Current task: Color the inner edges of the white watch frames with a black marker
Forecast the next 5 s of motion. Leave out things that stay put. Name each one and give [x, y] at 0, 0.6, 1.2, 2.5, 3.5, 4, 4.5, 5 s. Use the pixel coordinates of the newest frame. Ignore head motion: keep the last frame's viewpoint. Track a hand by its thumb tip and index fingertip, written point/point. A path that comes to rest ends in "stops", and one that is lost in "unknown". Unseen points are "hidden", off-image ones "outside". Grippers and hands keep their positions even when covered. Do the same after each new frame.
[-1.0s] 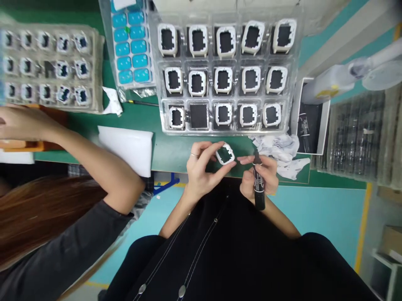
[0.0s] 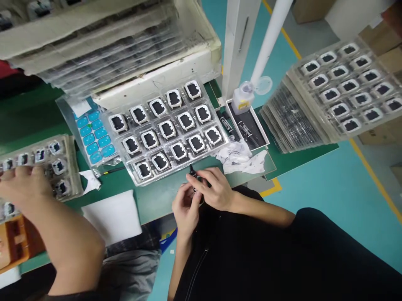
black marker: [199, 181] [191, 183] [194, 180] [192, 183] [192, 188] [192, 190] stops
metal tweezers: hidden hidden hidden [239, 119] [208, 182] [209, 182] [212, 183] [213, 183]
right hand: [201, 183]/[182, 183] [240, 138]/[232, 135] [235, 126]/[231, 126] [245, 124]/[236, 112] [209, 184]/[198, 182] [209, 184]/[197, 182] [211, 184]/[201, 185] [214, 183]/[206, 186]

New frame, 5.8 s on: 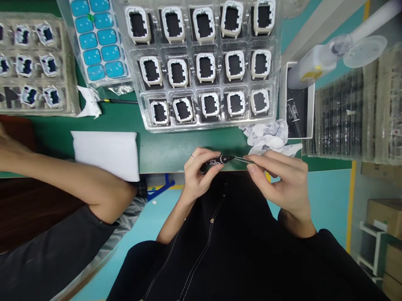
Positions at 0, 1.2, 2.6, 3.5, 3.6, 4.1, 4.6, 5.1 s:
left hand: [224, 164]/[220, 156] [219, 163]/[219, 153] [221, 162]/[216, 155] [220, 160]/[212, 156] [220, 160]/[212, 154] [217, 159]/[212, 156] [219, 160]/[214, 154] [218, 164]/[217, 152]

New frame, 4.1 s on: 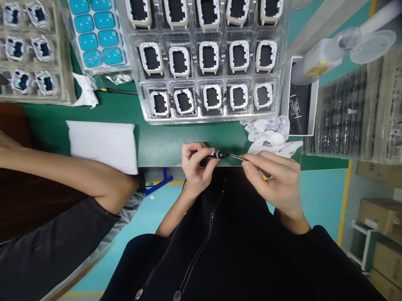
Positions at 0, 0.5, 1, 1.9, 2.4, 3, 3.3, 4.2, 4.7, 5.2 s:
left hand: [218, 154]/[213, 150] [219, 154]/[214, 149] [218, 159]/[218, 146] [219, 159]/[219, 147] [220, 158]/[221, 147] [218, 162]/[223, 147] [217, 163]/[223, 146] [215, 163]/[227, 149] stops

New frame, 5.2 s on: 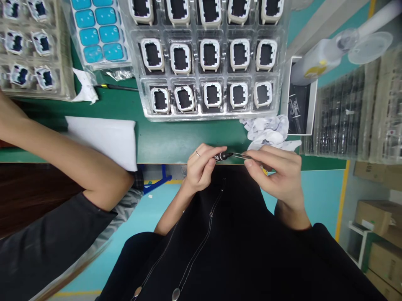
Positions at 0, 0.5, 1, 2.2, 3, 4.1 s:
left hand: [214, 161]/[227, 149] [214, 162]/[227, 150] [215, 162]/[227, 150] [216, 163]/[226, 151] [219, 161]/[220, 151] [218, 158]/[217, 151]

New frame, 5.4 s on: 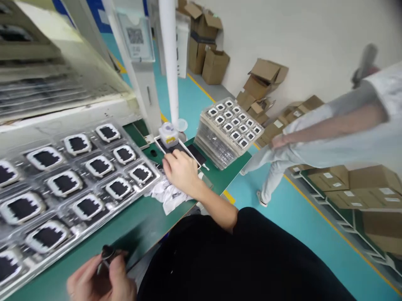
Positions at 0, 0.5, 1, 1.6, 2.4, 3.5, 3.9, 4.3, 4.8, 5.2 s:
black marker: [107, 261] [137, 232] [189, 208] [187, 216] [182, 208] [164, 218] stops
white watch frame: [89, 207] [89, 207] [89, 207] [96, 199] [133, 227] [136, 222] [137, 222] stops
right hand: [166, 159]/[167, 162] [134, 263]/[143, 238] [181, 215]/[174, 206] [172, 211]/[167, 211] [163, 210]/[164, 201] [139, 227]/[144, 222] [138, 226]/[144, 221] [140, 225]/[144, 222] [140, 224]/[144, 225] [138, 225]/[143, 227]

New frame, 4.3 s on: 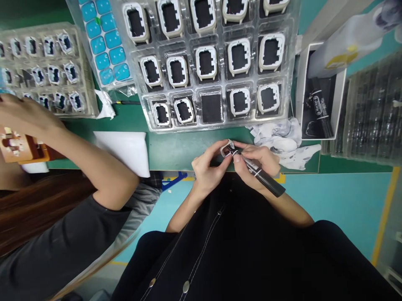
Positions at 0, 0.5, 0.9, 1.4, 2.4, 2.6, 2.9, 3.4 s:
black marker: [258, 172] [256, 173] [255, 174] [256, 173] [266, 176] [264, 179] [260, 175] [260, 184]
left hand: [231, 154]/[227, 142] [231, 155]/[226, 143] [230, 155]/[225, 143] [232, 155]/[226, 143] [237, 164]/[227, 143] [235, 164]/[227, 145] [235, 161]/[227, 142] [234, 160]/[227, 143]
right hand: [232, 157]/[238, 158] [232, 155]/[236, 161] [231, 156]/[235, 162] [232, 154]/[235, 160] [241, 162]/[250, 163] [241, 165]/[249, 165] [237, 161]/[246, 161] [239, 170]/[246, 171]

